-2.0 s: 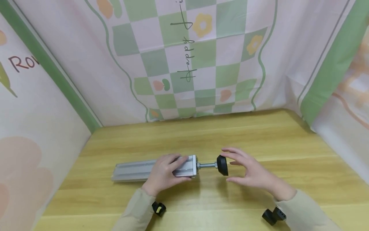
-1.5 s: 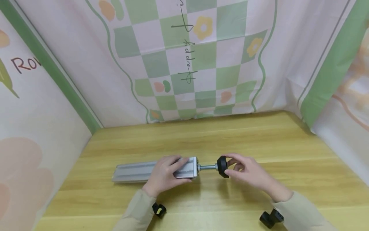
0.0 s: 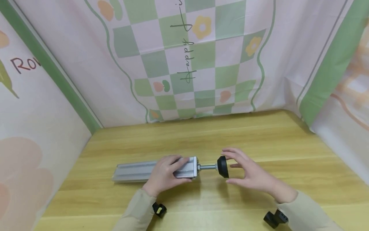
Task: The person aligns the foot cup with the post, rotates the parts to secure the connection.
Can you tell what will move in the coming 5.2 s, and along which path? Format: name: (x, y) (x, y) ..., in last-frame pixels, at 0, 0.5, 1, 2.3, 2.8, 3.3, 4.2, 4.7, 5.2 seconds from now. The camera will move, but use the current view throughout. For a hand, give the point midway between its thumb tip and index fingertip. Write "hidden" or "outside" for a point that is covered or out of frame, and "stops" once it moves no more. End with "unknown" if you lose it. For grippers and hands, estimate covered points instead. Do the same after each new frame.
silver aluminum post: (155, 170) (155, 169) (155, 170) (155, 170) (156, 169) (156, 170) (161, 171) (165, 172) hidden
black foot cup with threaded stem: (220, 167) (219, 165) (219, 166) (219, 165) (220, 164) (221, 166) (224, 166) (228, 166) hidden
left hand: (198, 170) (197, 170) (197, 170) (198, 170) (198, 170) (198, 171) (203, 171) (207, 170) unknown

